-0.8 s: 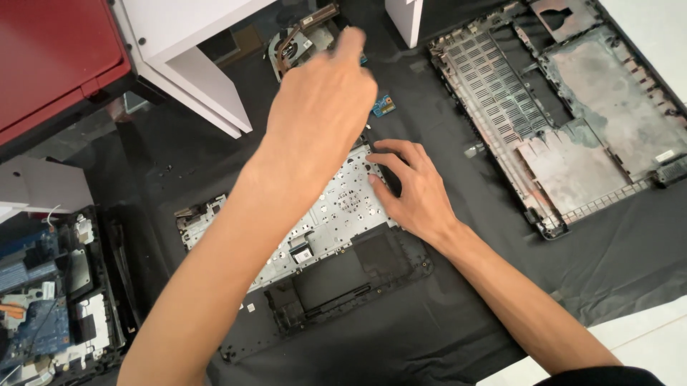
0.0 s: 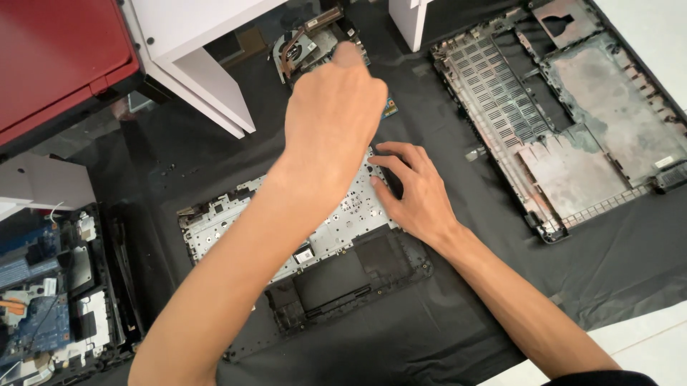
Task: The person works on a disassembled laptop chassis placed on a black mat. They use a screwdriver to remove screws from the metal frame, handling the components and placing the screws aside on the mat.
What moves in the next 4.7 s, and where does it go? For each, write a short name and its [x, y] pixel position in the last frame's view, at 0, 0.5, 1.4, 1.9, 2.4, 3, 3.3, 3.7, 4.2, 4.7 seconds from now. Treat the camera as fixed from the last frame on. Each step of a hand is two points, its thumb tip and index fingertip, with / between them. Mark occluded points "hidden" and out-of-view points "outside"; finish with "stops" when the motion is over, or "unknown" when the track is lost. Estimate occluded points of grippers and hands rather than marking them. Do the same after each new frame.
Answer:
blue-handled screwdriver: hidden hidden [52, 214] [84, 193] [82, 194] [69, 204] [66, 207] [57, 211] [6, 228] [9, 231]
small screw: hidden hidden hidden hidden hidden hidden hidden [184, 189] [193, 174] [201, 177]
left hand: [345, 106]/[346, 101] [352, 105]/[352, 105] [36, 207]/[32, 209] [67, 185]/[72, 189] [66, 187]/[73, 191] [49, 196]/[57, 198] [45, 198]/[54, 200] [35, 201]/[45, 203] outside outside
right hand: [375, 182]/[373, 163] [376, 181]/[373, 163] [344, 235]/[331, 219] [315, 235]/[313, 222] [213, 207]/[201, 187] [195, 190]/[187, 178] [198, 190]/[194, 183] [193, 194]/[192, 188] [199, 178]/[203, 181] [211, 176]/[211, 180]

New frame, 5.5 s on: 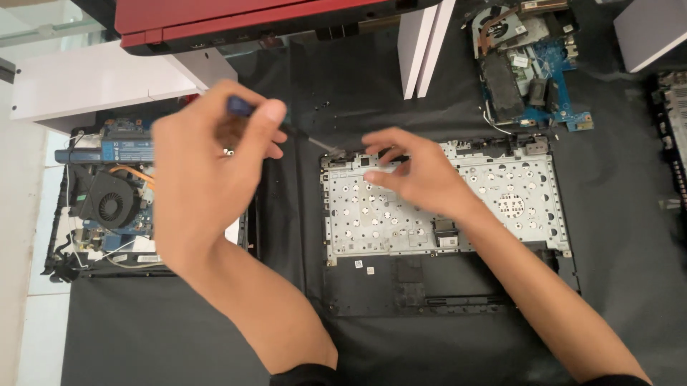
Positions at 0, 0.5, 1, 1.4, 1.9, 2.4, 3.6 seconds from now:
blue-handled screwdriver: [288, 129] [304, 129] [313, 134] [308, 140] [330, 152] hidden hidden
left hand: [277, 103]/[268, 114] [307, 105]/[293, 118] [308, 118]/[301, 121] [294, 131]/[292, 119] [322, 118]/[307, 111] [333, 146]/[331, 128] [325, 147]/[325, 128]
right hand: [367, 174]/[364, 145] [367, 193]/[365, 165] stops

